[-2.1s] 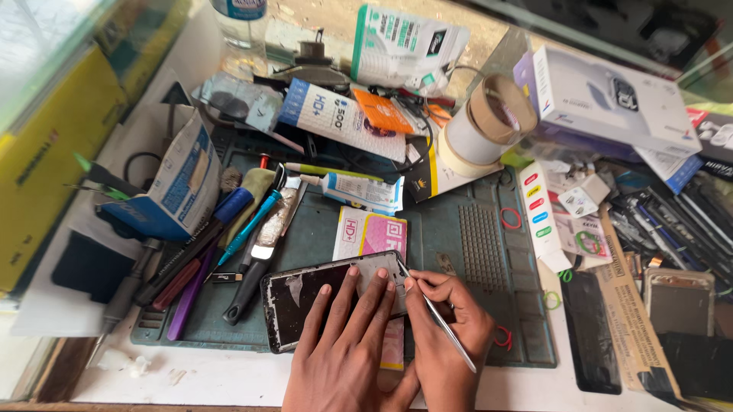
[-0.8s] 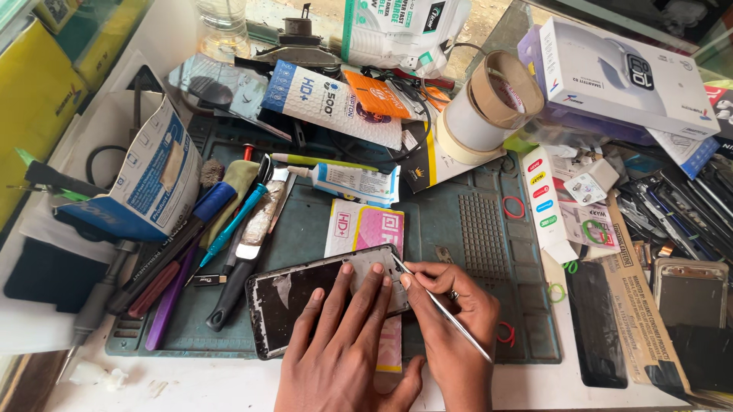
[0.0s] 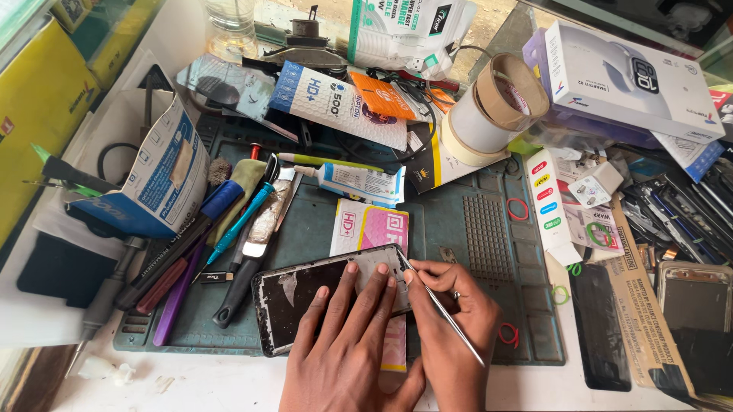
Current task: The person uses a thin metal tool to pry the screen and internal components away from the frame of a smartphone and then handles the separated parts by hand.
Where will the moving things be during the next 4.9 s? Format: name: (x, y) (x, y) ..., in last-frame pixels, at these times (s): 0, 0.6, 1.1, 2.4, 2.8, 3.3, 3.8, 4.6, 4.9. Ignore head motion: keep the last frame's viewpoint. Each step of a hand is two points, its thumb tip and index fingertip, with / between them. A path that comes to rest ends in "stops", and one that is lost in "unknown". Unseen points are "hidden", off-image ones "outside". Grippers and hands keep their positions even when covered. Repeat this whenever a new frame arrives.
thin metal tweezers: (442, 309) (447, 300) (445, 312) (440, 315) (432, 300) (432, 297) (436, 298) (434, 299) (443, 333)
left hand: (420, 364)/(384, 278) (427, 382)/(384, 278) (423, 377)/(385, 280) (429, 373)/(387, 274) (419, 367)/(389, 272) (422, 367)/(381, 271) (417, 368)/(390, 272) (418, 368)/(385, 276) (425, 376)/(393, 277)
right hand: (411, 280)/(424, 293) (411, 276)/(427, 290) (412, 281)/(426, 293) (412, 281)/(425, 291) (405, 270)/(421, 286) (404, 266)/(420, 282) (409, 266)/(423, 281) (409, 273)/(424, 282) (419, 295)/(434, 307)

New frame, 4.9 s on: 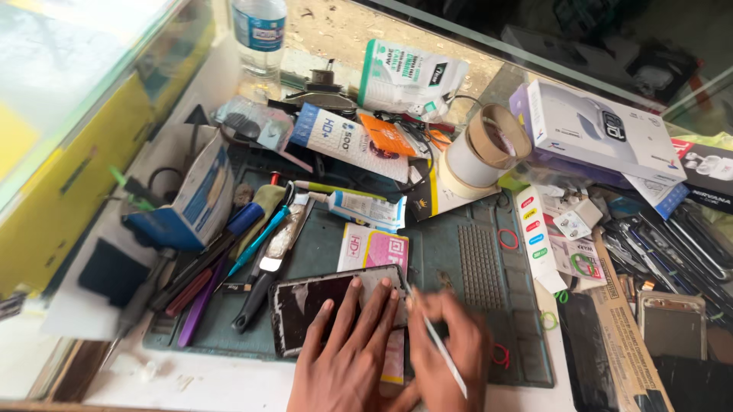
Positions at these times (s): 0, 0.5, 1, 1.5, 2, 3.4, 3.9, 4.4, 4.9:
thin metal tweezers: (435, 338) (439, 332) (441, 352) (440, 340) (436, 338) (440, 332) (438, 340) (437, 338) (469, 330)
right hand: (415, 303)/(428, 314) (416, 299)/(426, 305) (416, 318)/(428, 332) (415, 313)/(430, 325) (413, 310)/(428, 325) (414, 300)/(427, 314) (414, 309)/(427, 322) (414, 308)/(426, 319) (452, 292)/(469, 290)

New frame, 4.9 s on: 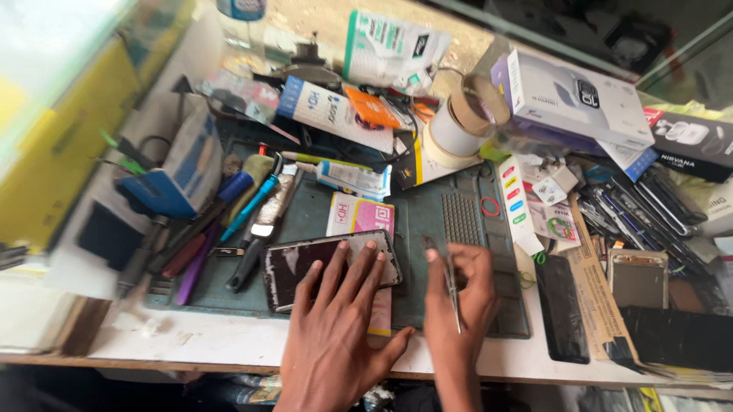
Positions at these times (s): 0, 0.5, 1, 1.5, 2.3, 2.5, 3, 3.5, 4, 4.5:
smartphone frame: (332, 270) (344, 287) (354, 331) (395, 320) (392, 310) (402, 311) (398, 292) stops
thin metal tweezers: (452, 292) (445, 274) (435, 273) (460, 233) stops
small razor blade: (428, 245) (431, 244) (433, 243) (415, 252) (375, 251) (375, 249) (370, 247) (365, 246) (365, 245) (355, 253)
left hand: (408, 335)/(377, 250) (390, 313)/(350, 244) (398, 319)/(326, 231) (404, 334)/(369, 263) (413, 397)/(381, 299) (425, 396)/(391, 300) (384, 341)/(362, 280) (382, 336)/(362, 283) (378, 325)/(364, 282) (368, 332)/(362, 283)
right hand: (436, 256)/(452, 253) (466, 270)/(451, 244) (434, 251)/(448, 243) (415, 254)/(425, 259) (381, 255)/(375, 246) (383, 257)/(373, 244) (378, 245)/(378, 238) (369, 244)/(371, 235) (370, 245)/(372, 236) (362, 253)/(363, 249)

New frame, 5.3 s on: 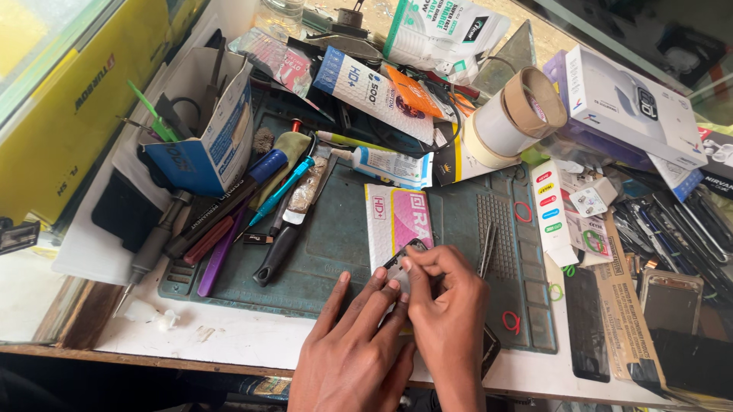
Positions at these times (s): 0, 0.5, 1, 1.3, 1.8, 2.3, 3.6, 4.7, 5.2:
small razor blade: (400, 261) (395, 265) (399, 262) (395, 266) (397, 264) (398, 263) (394, 262) (412, 247) (413, 243)
right hand: (410, 264)/(411, 261) (408, 268)/(407, 266) (411, 265)/(412, 267) (405, 271)/(403, 270) (407, 265)/(407, 265) (408, 265)/(408, 265) (403, 265)/(400, 264) (418, 250)/(418, 249) (418, 247)/(417, 244)

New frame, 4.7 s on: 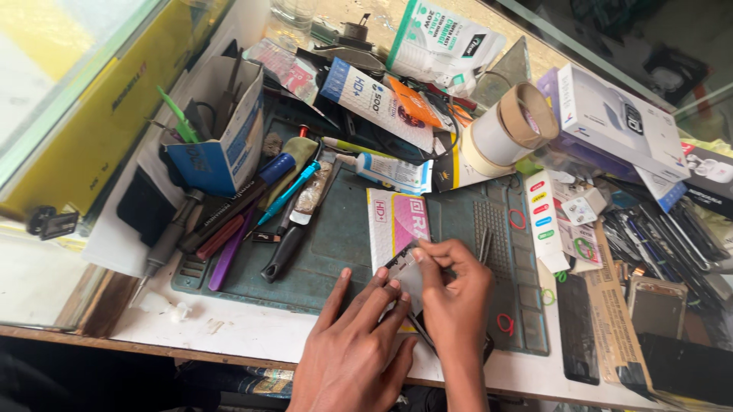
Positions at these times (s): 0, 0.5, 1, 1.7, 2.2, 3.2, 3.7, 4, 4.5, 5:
small razor blade: (413, 247) (414, 243) (410, 244) (414, 243) (409, 248) (415, 241) (440, 240) (449, 243) stops
left hand: (408, 347)/(405, 300) (407, 342)/(403, 299) (406, 344)/(403, 296) (406, 345)/(402, 295) (405, 347)/(403, 297) (405, 348)/(403, 297) (410, 264)/(405, 240) (402, 258)/(403, 247) (418, 254)/(396, 247) (401, 263)/(407, 245)
right hand: (419, 250)/(419, 248) (418, 247)/(418, 244) (417, 249)/(416, 245) (421, 248)/(419, 245) (415, 252)/(415, 255) (419, 248)/(420, 244) (442, 245)/(444, 240) (448, 249)/(451, 243) stops

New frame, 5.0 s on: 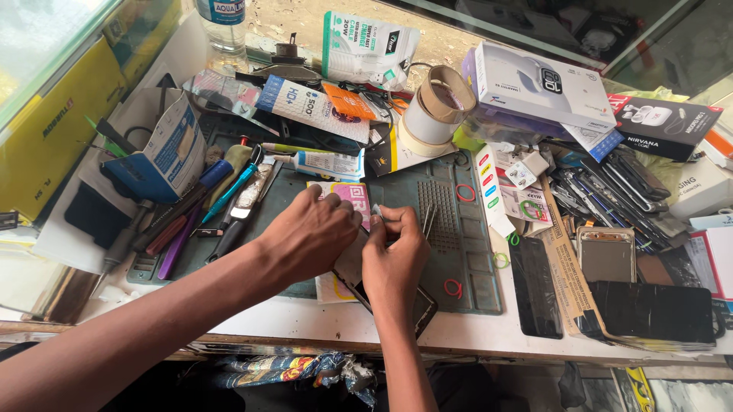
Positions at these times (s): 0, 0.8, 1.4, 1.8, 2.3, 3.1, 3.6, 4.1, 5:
small razor blade: (376, 212) (366, 225) (366, 310) (379, 310) (349, 226) (346, 220) (345, 219) (340, 219) (339, 221)
left hand: (337, 239)/(341, 222) outside (351, 323)/(352, 297) (320, 293)/(316, 299) (343, 295)/(333, 256) (340, 298)/(331, 258) stops
right hand: (377, 219)/(379, 214) (356, 232)/(365, 216) (382, 314)/(371, 310) (394, 314)/(387, 318) (353, 233)/(356, 232) (350, 223)/(354, 217) (348, 222)/(350, 218) (343, 226)/(345, 220) (342, 225)/(346, 222)

